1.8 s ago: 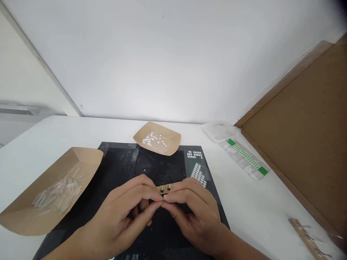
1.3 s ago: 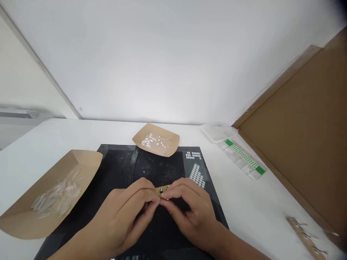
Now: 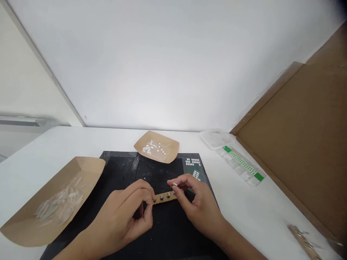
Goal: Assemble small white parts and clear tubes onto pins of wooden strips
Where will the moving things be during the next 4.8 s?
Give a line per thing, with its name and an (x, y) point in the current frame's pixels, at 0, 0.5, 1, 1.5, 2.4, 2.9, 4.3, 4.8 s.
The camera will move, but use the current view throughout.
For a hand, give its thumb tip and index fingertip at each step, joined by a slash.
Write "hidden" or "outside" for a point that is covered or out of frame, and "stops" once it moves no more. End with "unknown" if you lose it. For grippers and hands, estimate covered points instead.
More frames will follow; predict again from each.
small metal pin with clear tip: (175, 185) (177, 185) (176, 193) (177, 192) (177, 194) stops
left hand: (146, 201)/(150, 209) (146, 198)/(150, 204) (145, 197)/(150, 204) (145, 198)/(150, 204) (148, 181)/(153, 181) (159, 146)/(160, 147) (145, 177)/(154, 166) (166, 205)/(163, 187)
right hand: (175, 188)/(173, 185) (177, 185)/(178, 186) (175, 195)/(177, 195) (179, 191)/(179, 190) (179, 194)/(176, 192) (179, 197)/(176, 196) (206, 188)/(203, 186) unknown

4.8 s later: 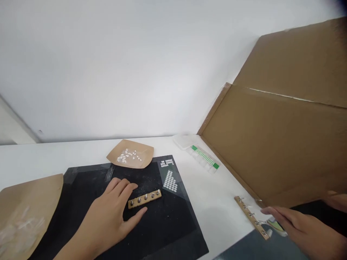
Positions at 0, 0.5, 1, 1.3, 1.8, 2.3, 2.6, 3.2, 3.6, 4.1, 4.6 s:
wooden strip with five pin sockets: (145, 199) (145, 199) (145, 198) (145, 198) (145, 197) (144, 195) (144, 194) (143, 193) (144, 190) (145, 187) (145, 187)
left hand: (142, 205)/(138, 190) (139, 206)/(137, 193) (138, 202)/(138, 203) (138, 202)/(138, 203) (138, 202)/(137, 203) (138, 202)/(137, 203) (139, 202)/(137, 204) (139, 202)/(138, 202) (144, 200)/(149, 191) (144, 195)/(148, 200) (145, 197)/(150, 196)

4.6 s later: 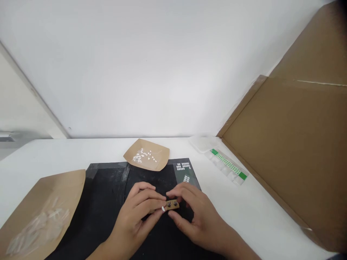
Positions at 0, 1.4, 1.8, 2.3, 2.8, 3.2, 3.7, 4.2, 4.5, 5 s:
left hand: (161, 206)/(168, 207) (161, 215)/(165, 217) (158, 213)/(166, 215) (155, 208)/(162, 210) (154, 209)/(160, 211) (153, 210)/(157, 216) (156, 209)/(160, 214) (158, 215)/(160, 212) (158, 215)/(162, 212) (157, 218)/(161, 217)
right hand: (173, 214)/(168, 199) (167, 218)/(164, 219) (167, 214)/(165, 217) (165, 211)/(162, 215) (164, 211)/(161, 215) (162, 213)/(158, 216) (164, 210)/(160, 218) (164, 210)/(160, 217) (164, 211)/(159, 216) (164, 214)/(159, 218)

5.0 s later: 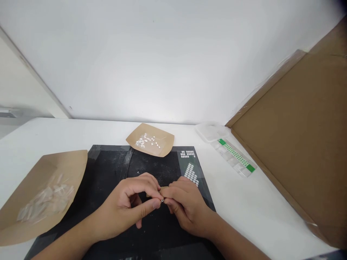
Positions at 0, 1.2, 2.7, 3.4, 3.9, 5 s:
small metal pin with clear tip: (163, 201) (163, 197) (163, 198) (161, 197) (161, 195) (170, 191)
left hand: (159, 204)/(163, 203) (161, 199)/(160, 205) (155, 204)/(156, 209) (160, 196)/(155, 207) (161, 189)/(157, 201) (151, 178)/(147, 188)
right hand: (167, 200)/(161, 203) (163, 197)/(159, 191) (163, 197)/(159, 191) (162, 197)/(159, 191) (162, 196)/(159, 189) (168, 191)/(162, 188)

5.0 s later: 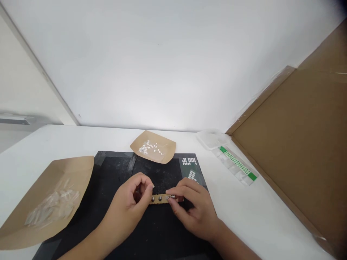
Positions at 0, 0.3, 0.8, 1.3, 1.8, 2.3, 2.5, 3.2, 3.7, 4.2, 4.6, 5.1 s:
small metal pin with clear tip: (172, 196) (174, 189) (168, 195) (168, 198) (167, 198) (168, 198) (168, 198) stops
left hand: (154, 184)/(150, 194) (151, 186)/(150, 193) (152, 189)/(152, 194) (145, 173)/(145, 175) (141, 158)/(143, 156) (142, 156)/(143, 156) (141, 154)/(139, 156) (163, 209)/(166, 195) (161, 202)/(163, 192) (166, 201)/(167, 198) (166, 198)/(167, 201) (165, 197)/(166, 200)
right hand: (171, 197)/(166, 194) (175, 189)/(171, 188) (170, 195)/(168, 194) (164, 201)/(167, 198) (165, 202)/(167, 199) (167, 201)/(167, 198) (167, 201)/(168, 198) (182, 198)/(180, 193) (183, 190)/(180, 190) (181, 187)/(177, 187) (182, 183)/(175, 182) (182, 183)/(180, 173)

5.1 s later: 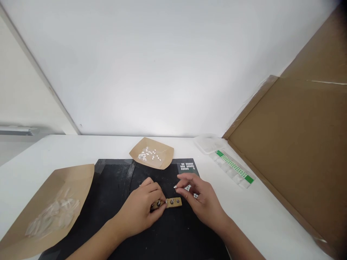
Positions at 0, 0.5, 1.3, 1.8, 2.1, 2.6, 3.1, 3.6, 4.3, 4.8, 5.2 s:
small metal pin with clear tip: (164, 202) (167, 203) (165, 202) (166, 204) (165, 208) (164, 206) (162, 210) (163, 205) (161, 210) (160, 212) (163, 213)
left hand: (163, 203)/(165, 205) (163, 206)/(167, 201) (162, 204)/(165, 206) (161, 208)/(167, 207) (160, 211)/(165, 210) (157, 211)/(161, 211) (156, 214)/(159, 216) (158, 209)/(163, 212) (156, 212)/(155, 220) (156, 215)/(152, 222) (162, 214)/(159, 221)
right hand: (179, 188)/(177, 178) (172, 201)/(173, 203) (169, 206)/(167, 203) (171, 209)/(169, 210) (169, 211)/(169, 213) (168, 208)/(166, 208) (167, 210)/(164, 208) (168, 208)/(164, 208) (165, 213)/(164, 214) (164, 216)/(164, 216) (165, 218)/(163, 215)

